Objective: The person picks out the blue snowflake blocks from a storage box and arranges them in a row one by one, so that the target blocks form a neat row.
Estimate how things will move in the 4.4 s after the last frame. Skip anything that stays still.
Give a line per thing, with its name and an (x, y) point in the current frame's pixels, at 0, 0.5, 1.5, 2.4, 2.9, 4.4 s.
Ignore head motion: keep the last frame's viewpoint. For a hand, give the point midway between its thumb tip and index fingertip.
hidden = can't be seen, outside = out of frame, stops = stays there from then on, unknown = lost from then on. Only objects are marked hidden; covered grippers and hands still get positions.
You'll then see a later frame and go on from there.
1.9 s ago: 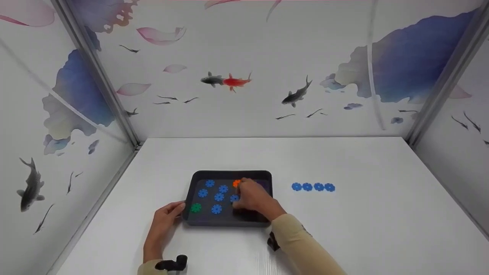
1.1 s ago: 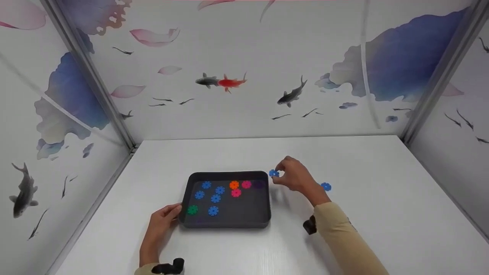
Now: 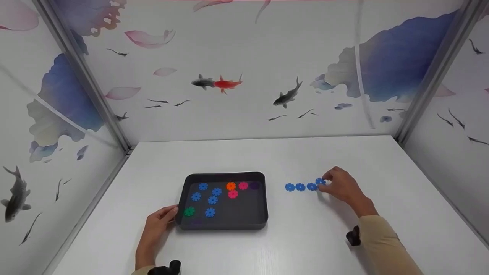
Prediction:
blue snowflake block: (320, 182) (333, 185) stops
right hand: (324, 184) (336, 187) (321, 173) (245, 183) (220, 201) (213, 213)

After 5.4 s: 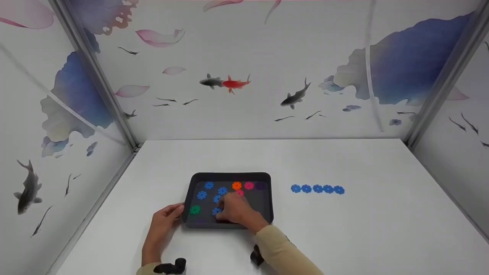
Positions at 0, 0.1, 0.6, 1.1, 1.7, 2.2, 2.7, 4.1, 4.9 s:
blue snowflake block: (216, 212) (217, 211) (227, 202) (246, 191) (281, 182) (309, 183) (339, 186) (351, 190) (349, 189)
right hand: (222, 212) (222, 212) (232, 203) (251, 194) (284, 185) (313, 186) (341, 188) (353, 193) (352, 192)

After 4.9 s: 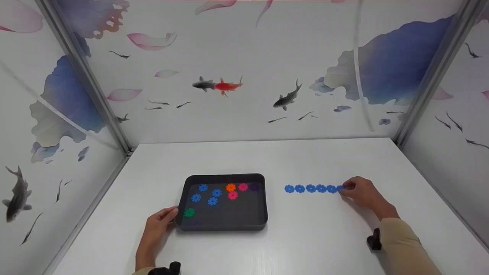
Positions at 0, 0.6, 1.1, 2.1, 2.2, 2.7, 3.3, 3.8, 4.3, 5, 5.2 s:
right hand: (344, 191) (343, 190) (344, 189) (303, 174) (295, 175) (266, 176) (231, 188) (220, 195) (218, 200) stops

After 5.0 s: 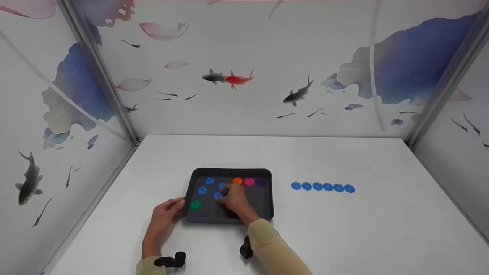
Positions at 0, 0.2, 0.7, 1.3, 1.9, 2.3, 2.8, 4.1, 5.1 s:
blue snowflake block: (218, 196) (217, 196) (217, 197) (217, 200) (226, 191) (248, 191) (281, 192) (347, 185) (361, 189)
right hand: (222, 195) (222, 196) (221, 197) (221, 201) (231, 192) (252, 192) (283, 193) (348, 185) (362, 191)

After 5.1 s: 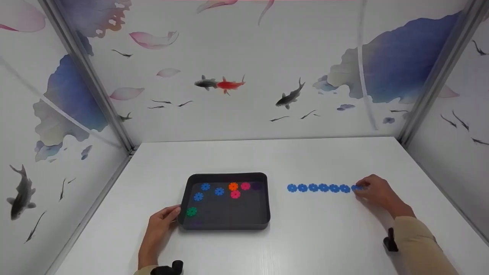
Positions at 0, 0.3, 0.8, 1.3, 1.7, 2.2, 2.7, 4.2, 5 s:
right hand: (357, 190) (356, 188) (333, 166) (292, 163) (270, 170) (242, 180) (228, 187) (224, 192) (223, 191)

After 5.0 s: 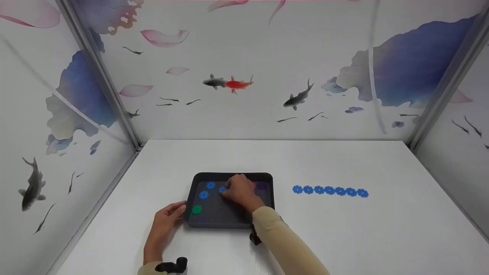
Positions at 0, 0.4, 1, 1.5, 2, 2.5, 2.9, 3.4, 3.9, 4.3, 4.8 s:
blue snowflake block: (222, 189) (226, 185) (245, 180) (270, 173) (301, 173) (324, 181) (343, 184) (366, 186) (374, 192) stops
right hand: (228, 190) (232, 186) (250, 183) (274, 176) (305, 176) (328, 183) (345, 187) (368, 189) (377, 194) (376, 195) (366, 180)

